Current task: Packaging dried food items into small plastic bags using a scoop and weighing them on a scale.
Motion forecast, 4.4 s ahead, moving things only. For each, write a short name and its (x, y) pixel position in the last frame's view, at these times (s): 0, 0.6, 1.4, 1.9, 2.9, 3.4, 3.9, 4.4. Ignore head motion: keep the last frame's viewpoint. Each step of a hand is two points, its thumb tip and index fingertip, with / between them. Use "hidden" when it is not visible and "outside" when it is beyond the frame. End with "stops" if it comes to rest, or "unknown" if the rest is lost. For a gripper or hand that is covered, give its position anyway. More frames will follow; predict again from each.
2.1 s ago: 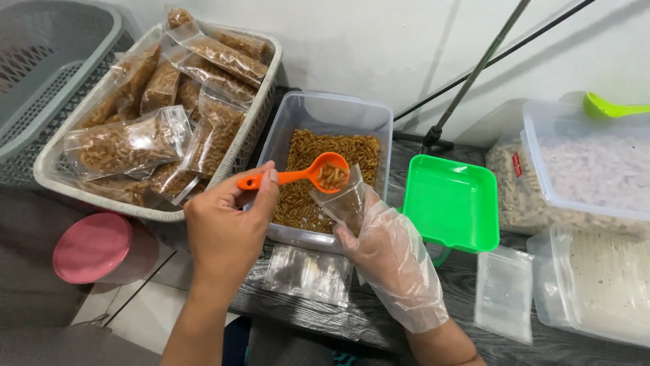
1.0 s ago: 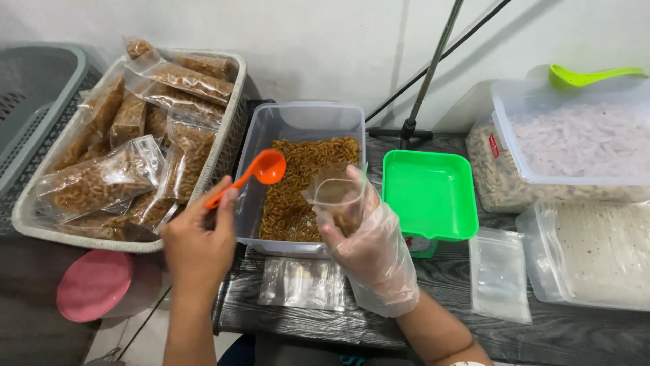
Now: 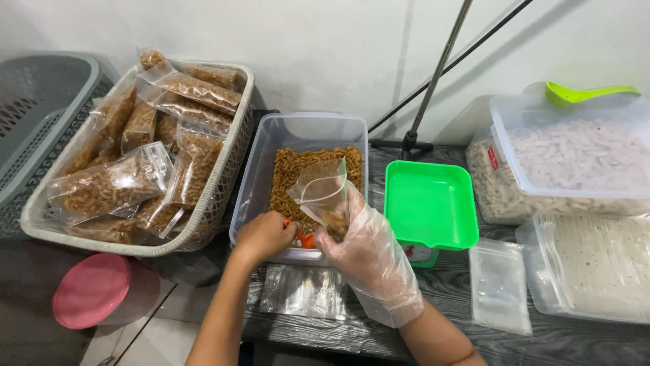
orange plastic scoop: (297, 233) (283, 199) (282, 192) (308, 196) (300, 207) (313, 223) (306, 204) (281, 166)
small clear plastic bag of dried food: (327, 200) (326, 216) (324, 215) (340, 205) (345, 203) (340, 205) (339, 201) (326, 208)
left hand: (295, 224)/(281, 246) (252, 190)/(253, 224) (249, 203)/(253, 210) (290, 255)/(289, 226) (297, 205)/(289, 213) (309, 211)/(300, 228) (305, 198)/(295, 219) (243, 161)/(257, 171)
right hand: (313, 232)/(332, 175) (328, 248)/(330, 196) (326, 243)/(339, 204) (334, 226)/(337, 189) (330, 231)/(350, 184) (328, 230)/(349, 182) (328, 229)/(346, 184) (314, 234)/(333, 195)

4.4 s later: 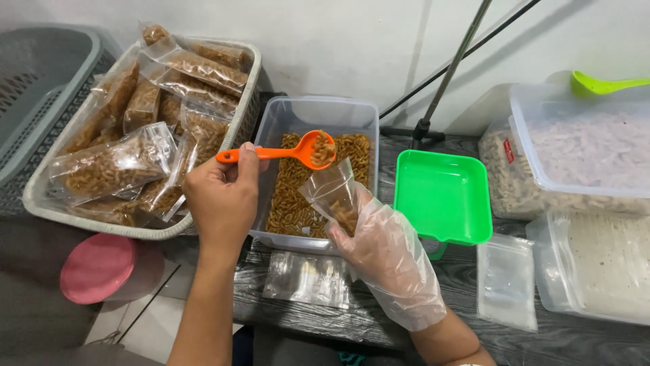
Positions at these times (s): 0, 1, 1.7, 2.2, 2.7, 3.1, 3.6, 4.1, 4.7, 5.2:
orange plastic scoop: (290, 154) (278, 155) (305, 214) (319, 221) (302, 187) (288, 169) (294, 175) (320, 192) (283, 168) (300, 204)
small clear plastic bag of dried food: (335, 198) (349, 199) (346, 199) (353, 198) (347, 207) (340, 215) (340, 212) (350, 203) (380, 214) (397, 199)
left hand: (251, 147)/(266, 159) (239, 207)/(245, 179) (310, 198)/(299, 207) (320, 208)/(307, 224) (280, 166)/(289, 189) (254, 156)/(262, 176) (251, 171)/(259, 163) (307, 240)/(312, 206) (264, 210)/(263, 181) (299, 196)/(296, 196)
right hand: (321, 225)/(342, 185) (332, 215)/(356, 172) (324, 218)/(356, 165) (331, 224)/(357, 168) (340, 231)/(346, 179) (336, 237)/(345, 189) (329, 232)/(353, 208) (333, 215)/(344, 184) (345, 219)/(383, 177) (353, 198)/(387, 174)

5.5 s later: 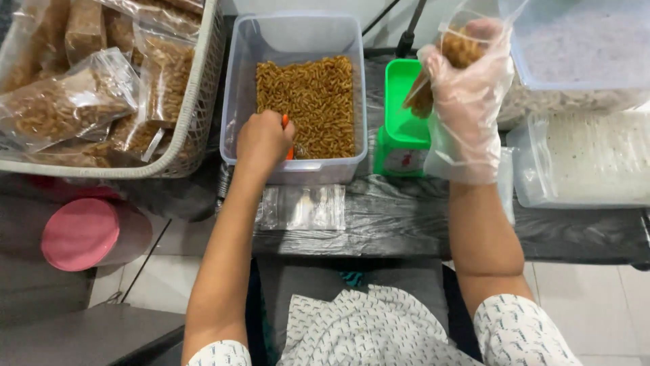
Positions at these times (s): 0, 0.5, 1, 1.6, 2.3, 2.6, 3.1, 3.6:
orange plastic scoop: (288, 138) (293, 136) (302, 149) (309, 143) (254, 110) (295, 135) (322, 144) (249, 92)
small clear plastic bag of dried food: (452, 56) (446, 72) (447, 71) (454, 68) (352, 166) (347, 157) (358, 147) (380, 134)
left hand: (289, 125)/(279, 143) (297, 131)/(279, 143) (302, 131)/(281, 143) (304, 126)/(291, 149) (212, 78)/(232, 99) (275, 140)/(291, 128) (305, 194)/(312, 164) (234, 130)/(228, 97)
right hand: (422, 41)/(468, 28) (423, 69)/(473, 38) (433, 65)/(451, 56) (445, 55)/(465, 43) (340, 174)/(349, 144) (328, 164)/(333, 124) (323, 136)/(334, 111) (341, 129)/(363, 117)

